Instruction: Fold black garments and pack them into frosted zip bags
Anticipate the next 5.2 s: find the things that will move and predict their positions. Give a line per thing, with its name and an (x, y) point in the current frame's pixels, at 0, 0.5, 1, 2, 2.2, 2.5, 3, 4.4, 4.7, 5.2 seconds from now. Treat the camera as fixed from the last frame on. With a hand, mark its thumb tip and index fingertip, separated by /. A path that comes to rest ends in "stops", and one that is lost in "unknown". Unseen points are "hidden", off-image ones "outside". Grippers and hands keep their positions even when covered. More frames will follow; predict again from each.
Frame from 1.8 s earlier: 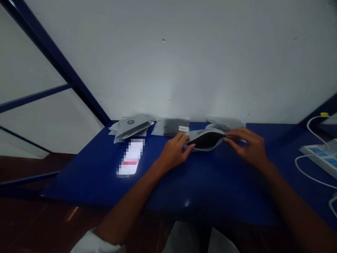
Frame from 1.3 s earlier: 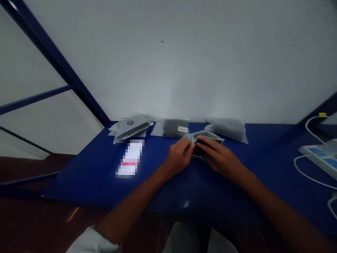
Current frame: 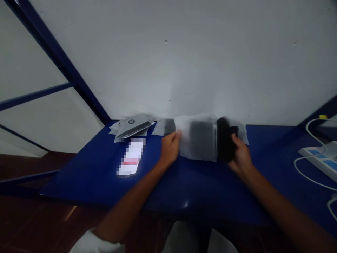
frosted zip bag: (196, 138) (163, 135) (160, 135) stops
black garment: (217, 140) (211, 153) (208, 154) (209, 156) (207, 156) (204, 157) (205, 155) (215, 155) (210, 155) (199, 161)
left hand: (181, 129)/(175, 144) (158, 126)/(152, 125) (219, 181)/(206, 155) (180, 150)/(177, 140) (172, 152)/(172, 140) (175, 154)/(168, 137) (176, 144)/(168, 126) (200, 180)/(208, 162) (202, 181)/(212, 164) (184, 152)/(186, 148)
right hand: (231, 132)/(220, 132) (220, 138)/(220, 140) (209, 167)/(205, 142) (233, 140)/(235, 138) (228, 148)/(232, 142) (229, 154)/(228, 145) (225, 149)/(227, 139) (224, 139)/(227, 129) (212, 151)/(211, 135) (205, 163)/(192, 154)

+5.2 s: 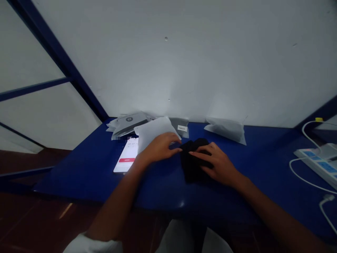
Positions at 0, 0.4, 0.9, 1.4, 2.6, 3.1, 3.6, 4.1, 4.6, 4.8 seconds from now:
black garment: (196, 160) (196, 160) (196, 160) (196, 160) (190, 161) (194, 163) (193, 163) (201, 162) (209, 157) (207, 157)
left hand: (181, 151)/(183, 147) (167, 146)/(169, 142) (165, 146)/(168, 145) (166, 144)/(167, 146) (174, 146)/(175, 144) (192, 163)/(188, 153) (184, 145)/(184, 147) (196, 166)/(195, 140) (165, 145)/(165, 141) (163, 141)/(164, 142)
right hand: (202, 163)/(189, 154) (202, 163)/(190, 155) (202, 165)/(189, 157) (202, 165)/(189, 157) (200, 152)/(203, 138) (201, 154)/(198, 140) (200, 158)/(197, 160) (203, 162)/(198, 149) (211, 155)/(209, 149) (209, 157)/(208, 149)

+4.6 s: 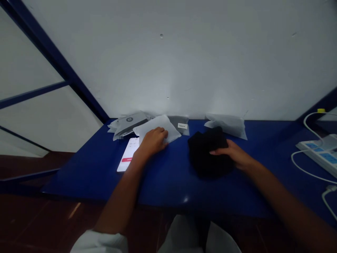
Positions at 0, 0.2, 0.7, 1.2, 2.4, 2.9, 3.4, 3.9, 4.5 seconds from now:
frosted zip bag: (157, 130) (155, 129) (182, 135) (190, 138) (195, 126) (204, 123) (207, 121) (203, 122) (200, 126)
black garment: (210, 153) (207, 153) (197, 191) (192, 177) (197, 167) (198, 163) (209, 153) stops
left hand: (165, 143)/(165, 140) (163, 140)/(164, 140) (189, 143)/(190, 142) (187, 145)/(190, 145) (190, 149)/(201, 141) (184, 139)/(182, 138) (191, 143)/(191, 143) (194, 146)/(194, 147) (195, 147)/(195, 149)
right hand: (211, 151)/(209, 145) (209, 153)/(208, 145) (210, 189)/(201, 181) (191, 189)/(187, 191) (202, 162)/(193, 152) (205, 159)/(196, 151) (216, 153)/(212, 142) (220, 144)/(211, 133) (214, 143)/(204, 130)

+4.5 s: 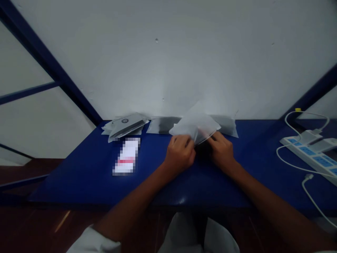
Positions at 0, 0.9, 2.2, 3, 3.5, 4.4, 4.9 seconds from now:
frosted zip bag: (196, 124) (194, 126) (196, 135) (194, 133) (194, 133) (193, 131) (196, 128)
black garment: (203, 150) (197, 156) (198, 154) (199, 154) (198, 150) (198, 148) (201, 144)
left hand: (191, 146)/(192, 148) (179, 147)/(181, 145) (180, 146)/(187, 138) (182, 144)/(189, 139) (183, 144)/(189, 138) (184, 145)/(189, 141) (184, 145)/(186, 141)
right hand: (208, 141)/(199, 129) (204, 146)/(197, 141) (208, 143)/(201, 133) (205, 152)/(198, 134) (205, 146)/(197, 133) (205, 149)/(197, 133) (208, 143)/(205, 130)

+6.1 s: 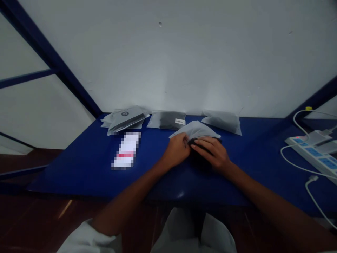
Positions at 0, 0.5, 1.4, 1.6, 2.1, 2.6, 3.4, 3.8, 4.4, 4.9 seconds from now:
frosted zip bag: (195, 131) (195, 131) (194, 129) (192, 129) (191, 127) (185, 125) (194, 126) (191, 128) (196, 126) (198, 125)
black garment: (200, 149) (201, 143) (203, 140) (200, 141) (197, 140) (189, 131) (195, 129) (193, 131) (197, 128) (200, 129)
left hand: (186, 146)/(189, 144) (191, 146)/(193, 144) (192, 145)/(190, 148) (191, 146)/(192, 147) (190, 141)/(191, 144) (186, 137)/(186, 143) (194, 139)/(197, 140) (196, 140)/(203, 134) (195, 143)/(205, 138) (190, 141)/(187, 142)
right hand: (202, 153)/(192, 147) (202, 144)/(193, 139) (205, 139)/(203, 131) (203, 141)/(197, 133) (207, 147)/(191, 134) (190, 139)/(182, 134) (192, 138)/(191, 131) (196, 136)/(192, 136) (198, 136)/(199, 133) (197, 136)/(199, 131)

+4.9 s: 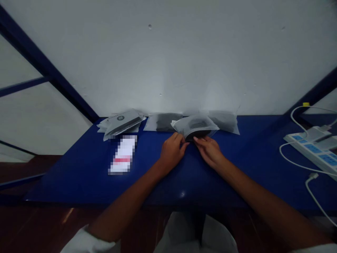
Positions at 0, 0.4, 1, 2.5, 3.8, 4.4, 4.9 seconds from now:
frosted zip bag: (195, 126) (191, 128) (190, 129) (189, 136) (182, 137) (184, 137) (165, 115)
black garment: (196, 130) (195, 130) (192, 131) (191, 137) (182, 139) (184, 138) (165, 115)
left hand: (187, 142)/(184, 144) (188, 143)/(187, 144) (190, 143)/(193, 146) (188, 143)/(192, 142) (162, 121)/(162, 118) (173, 137)/(167, 116) (160, 119)/(156, 120)
right hand: (193, 138)/(196, 132) (190, 138)/(192, 138) (195, 138)/(195, 133) (199, 144)/(197, 148) (207, 137)/(208, 138) (202, 136)/(203, 140) (206, 131)/(209, 119)

